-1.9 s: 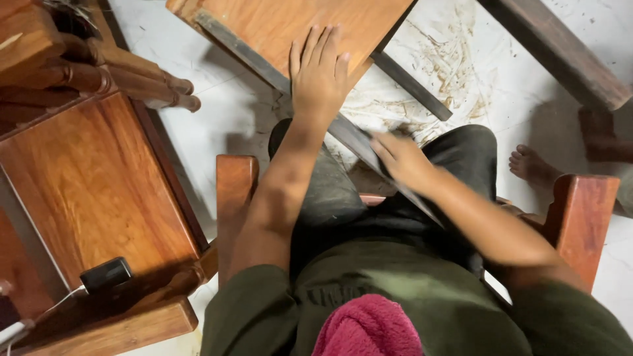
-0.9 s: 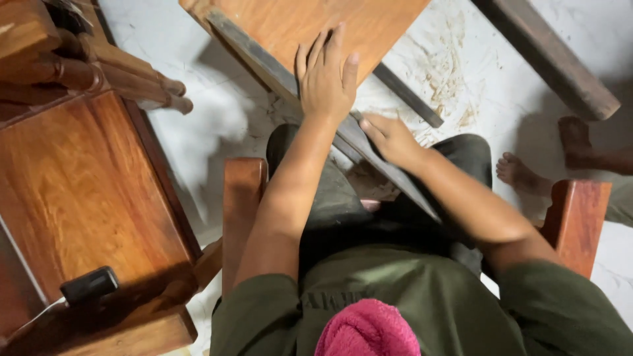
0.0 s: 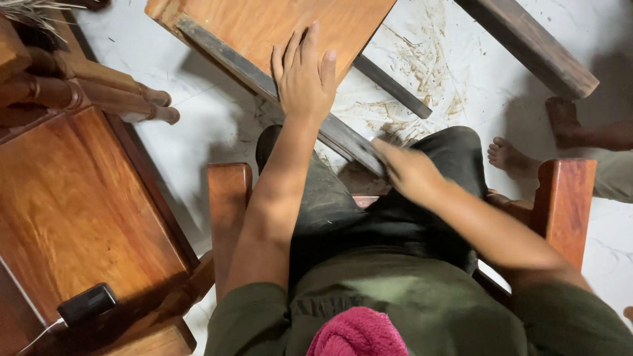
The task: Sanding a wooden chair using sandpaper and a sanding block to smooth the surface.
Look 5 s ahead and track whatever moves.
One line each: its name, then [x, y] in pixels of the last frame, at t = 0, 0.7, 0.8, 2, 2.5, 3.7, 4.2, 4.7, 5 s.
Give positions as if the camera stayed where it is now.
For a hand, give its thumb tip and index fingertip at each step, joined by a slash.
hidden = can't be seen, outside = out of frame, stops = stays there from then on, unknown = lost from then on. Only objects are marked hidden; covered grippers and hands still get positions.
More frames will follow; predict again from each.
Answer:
sanding block wrapped in gray sandpaper: [391, 153] [382, 150] [406, 168] [375, 121] [360, 153] [352, 156] [330, 134] [336, 133] [379, 176]
left hand: [331, 56]/[316, 25] [328, 56]/[317, 30] [327, 55]/[317, 30] [344, 80]/[344, 64] [328, 81]/[333, 81] [289, 75]/[317, 68] [291, 78]/[317, 68] [295, 77]/[323, 71] [296, 79]/[324, 73]
right hand: [393, 166]/[376, 142] [382, 167]/[366, 136] [409, 184]/[394, 156] [372, 120]/[377, 117] [366, 165]/[358, 155] [359, 167]/[341, 154] [342, 150]/[321, 137] [347, 148]/[335, 134] [379, 186]/[376, 166]

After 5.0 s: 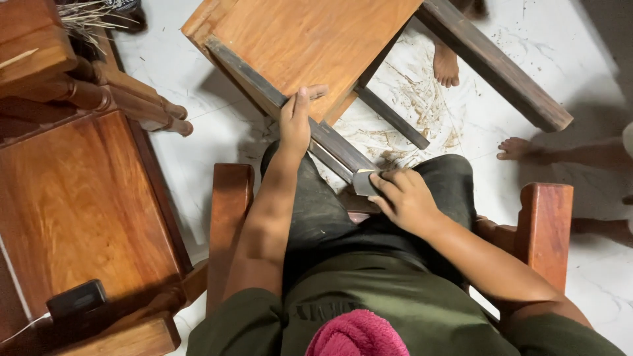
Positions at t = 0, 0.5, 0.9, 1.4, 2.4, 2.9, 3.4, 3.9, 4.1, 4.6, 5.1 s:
small wooden chair with dark legs: [331, 57] [326, 57] [329, 54] [329, 55] [320, 51] [324, 41] [332, 36] [336, 33] [334, 33] [334, 34] [333, 40]
sanding block wrapped in gray sandpaper: [371, 183] [330, 136] [337, 137] [345, 150] [348, 6] outside outside [436, 8] [444, 21] [426, 10] [428, 5]
left hand: [301, 89]/[326, 87] [302, 88]/[325, 86] [305, 87]/[326, 85] [308, 87]/[328, 86] [302, 92]/[281, 63] [298, 91]/[289, 65] [293, 90]/[293, 67] [292, 87]/[296, 68] stops
right hand: [370, 192]/[369, 173] [325, 153]/[338, 124] [333, 138]/[340, 133] [336, 151]/[350, 147] [343, 23]/outside [396, 11]/outside outside [436, 27]/outside [439, 34]/outside [422, 20]/outside [424, 16]/outside

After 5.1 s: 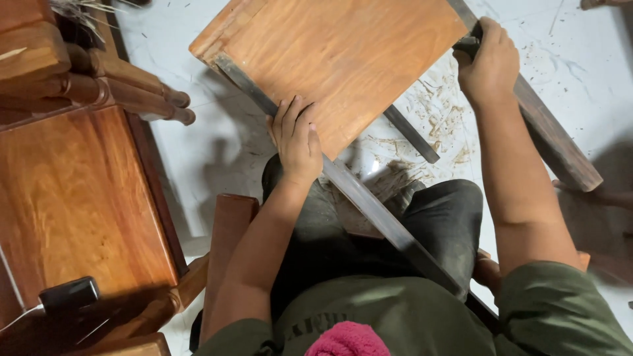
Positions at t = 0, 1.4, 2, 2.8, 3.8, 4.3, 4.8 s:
sanding block wrapped in gray sandpaper: [470, 44] [501, 76] [484, 68] [512, 114] [485, 64] [481, 51] [477, 55]
left hand: [308, 124]/[316, 107] [308, 125]/[319, 108] [309, 124]/[319, 107] [542, 110]/[521, 119] [531, 60]/[460, 62] [539, 35]/[478, 52] [528, 43]/[471, 53]
right hand: [462, 54]/[483, 24] [483, 75]/[500, 62] [474, 70]/[488, 47] [515, 121]/[528, 119] [535, 140]/[534, 111] stops

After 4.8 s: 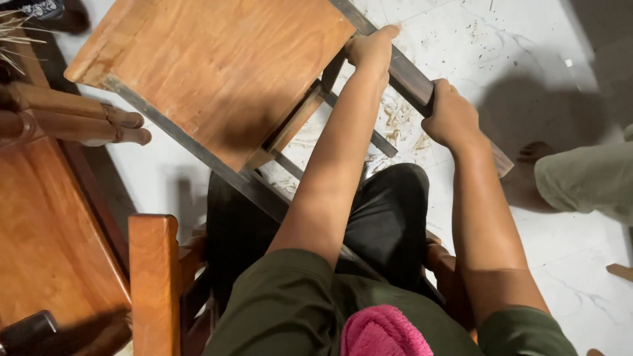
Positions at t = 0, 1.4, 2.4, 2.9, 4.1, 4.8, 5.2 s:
sanding block wrapped in gray sandpaper: [360, 44] [379, 70] [420, 109] [403, 94] [414, 112] [372, 62] [449, 135]
left hand: [396, 27]/[360, 42] [412, 53]/[353, 50] [442, 94]/[397, 91] [418, 74]/[379, 77] [415, 95]/[406, 92] [302, 117]/[287, 80] [300, 103]/[287, 76]
right hand: [437, 121]/[435, 97] [435, 119]/[435, 94] [446, 117]/[431, 85] [460, 86]/[435, 81] [438, 129]/[433, 81] [372, 72]/[390, 40] [438, 141]/[449, 110]

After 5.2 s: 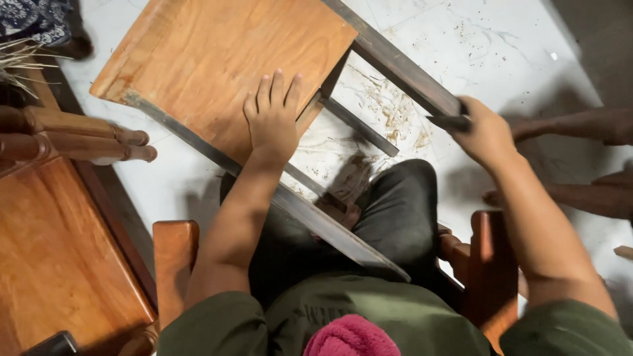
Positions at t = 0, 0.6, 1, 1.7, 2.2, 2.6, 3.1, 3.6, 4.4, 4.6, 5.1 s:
small wooden chair with dark legs: [267, 89] [265, 90] [262, 86] [263, 87] [264, 83] [265, 86] [271, 91] [270, 67] [267, 39] [265, 42] [283, 49]
sanding block wrapped in gray sandpaper: [452, 122] [366, 53] [471, 138] [413, 91] [409, 84] [416, 91] [472, 139] [450, 135] [396, 133] [372, 90] [384, 104]
left hand: [309, 104]/[297, 79] [277, 116]/[297, 82] [275, 118]/[295, 80] [281, 113]/[296, 82] [277, 116]/[296, 80] [276, 115]/[295, 82] [288, 188]/[234, 180] [270, 138]/[205, 129] [229, 114]/[181, 84] [244, 146]/[203, 125] [259, 225]/[221, 192]
right hand: [443, 128]/[450, 99] [369, 65]/[381, 53] [468, 146]/[476, 113] [393, 92]/[414, 81] [388, 88]/[405, 66] [404, 95]/[416, 82] [466, 152]/[466, 136] [452, 148]/[451, 132] [388, 141]/[397, 109] [369, 86]/[386, 51] [379, 104]/[389, 95]

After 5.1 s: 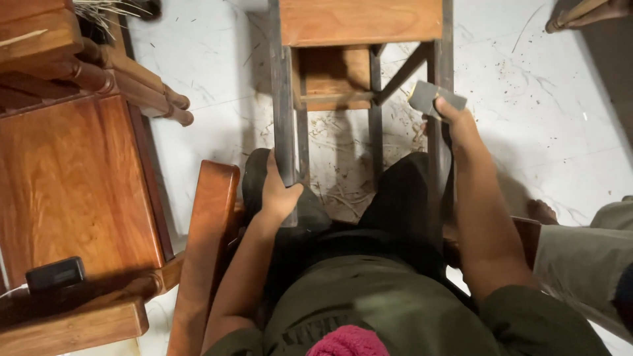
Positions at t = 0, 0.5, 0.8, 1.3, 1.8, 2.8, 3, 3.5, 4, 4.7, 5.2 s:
small wooden chair with dark legs: [361, 30] [425, 25] [408, 26] [408, 28] [389, 61] [358, 85] [359, 84] [363, 82] [361, 81] [361, 89] [354, 93]
sanding block wrapped in gray sandpaper: [435, 101] [447, 118] [401, 119] [414, 107] [392, 166] [390, 164] [475, 104] [418, 153] [426, 158] [397, 166] [403, 163]
left hand: [298, 185]/[271, 148] [298, 106]/[287, 72] [263, 77]/[255, 45] [386, 171]/[376, 139] [344, 212]/[338, 180] [374, 185]/[369, 161] [372, 187]/[369, 163] [382, 185]/[373, 161] [370, 188]/[366, 170] [380, 192]/[373, 164] [358, 211]/[355, 184]
right hand: [433, 98]/[440, 95] [448, 120]/[447, 123] [404, 120]/[408, 119] [422, 107]/[423, 107] [395, 156]/[399, 160] [393, 182]/[380, 159] [459, 134]/[451, 106] [410, 161]/[415, 138] [413, 164]/[420, 144] [415, 161]/[410, 145] [393, 176]/[394, 158]

